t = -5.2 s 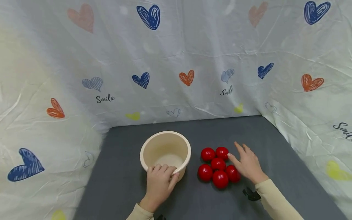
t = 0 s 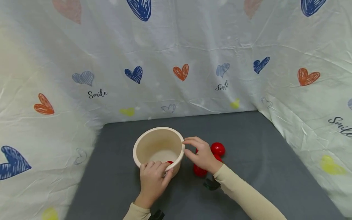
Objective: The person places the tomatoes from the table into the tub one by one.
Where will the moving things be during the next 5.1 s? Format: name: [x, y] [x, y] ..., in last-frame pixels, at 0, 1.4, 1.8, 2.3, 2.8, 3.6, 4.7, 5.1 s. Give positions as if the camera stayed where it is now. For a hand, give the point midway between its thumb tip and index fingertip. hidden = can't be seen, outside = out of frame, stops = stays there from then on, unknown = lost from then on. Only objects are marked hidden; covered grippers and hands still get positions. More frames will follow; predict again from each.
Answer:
red tomato: hidden [220, 175] [220, 175] [214, 159] [193, 140] [163, 145] [158, 152] [158, 152]
right hand: [174, 145] [208, 167] [208, 167] [202, 153] [182, 137] [152, 142] [149, 145] [149, 145]

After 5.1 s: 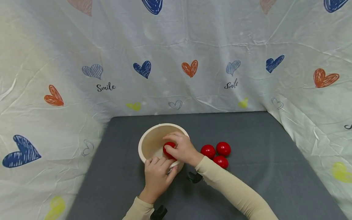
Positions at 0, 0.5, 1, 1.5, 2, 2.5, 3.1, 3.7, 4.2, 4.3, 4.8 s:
red tomato: [221, 163] [221, 163] [221, 163] [221, 163] [221, 163] [221, 163] [218, 162] [218, 162] [220, 161] [221, 160] [221, 150]
right hand: [155, 141] [155, 141] [183, 130] [220, 136] [225, 147] [217, 152] [210, 155] [208, 155] [210, 153] [210, 152] [210, 143]

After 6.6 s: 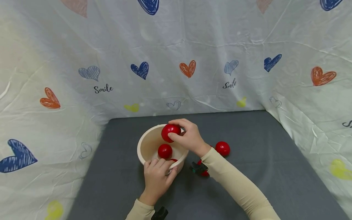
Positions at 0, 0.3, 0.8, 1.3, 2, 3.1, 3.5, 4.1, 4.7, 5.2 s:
red tomato: [171, 133] [167, 138] [166, 146] [166, 147] [156, 158] stops
right hand: [160, 128] [156, 134] [154, 139] [154, 141] [155, 141] [190, 130] [204, 134] [213, 141] stops

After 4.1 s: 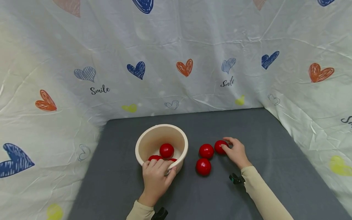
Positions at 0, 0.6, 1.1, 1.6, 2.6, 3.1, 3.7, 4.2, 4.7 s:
red tomato: [221, 147] [222, 147] [221, 146] [220, 146] [202, 124] [180, 125] [164, 136] [162, 142] [174, 153]
right hand: [211, 140] [210, 142] [209, 142] [209, 142] [192, 122] [171, 123] [155, 134] [153, 139] [154, 139]

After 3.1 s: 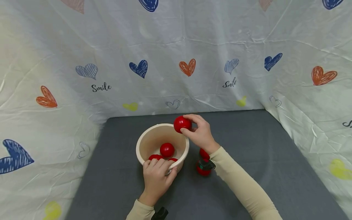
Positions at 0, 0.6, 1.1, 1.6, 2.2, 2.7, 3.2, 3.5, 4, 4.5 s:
red tomato: [183, 125] [167, 136] [164, 142] [176, 154] stops
right hand: [173, 122] [157, 133] [154, 139] [155, 139] [165, 133] [190, 132] [196, 142] [195, 146] stops

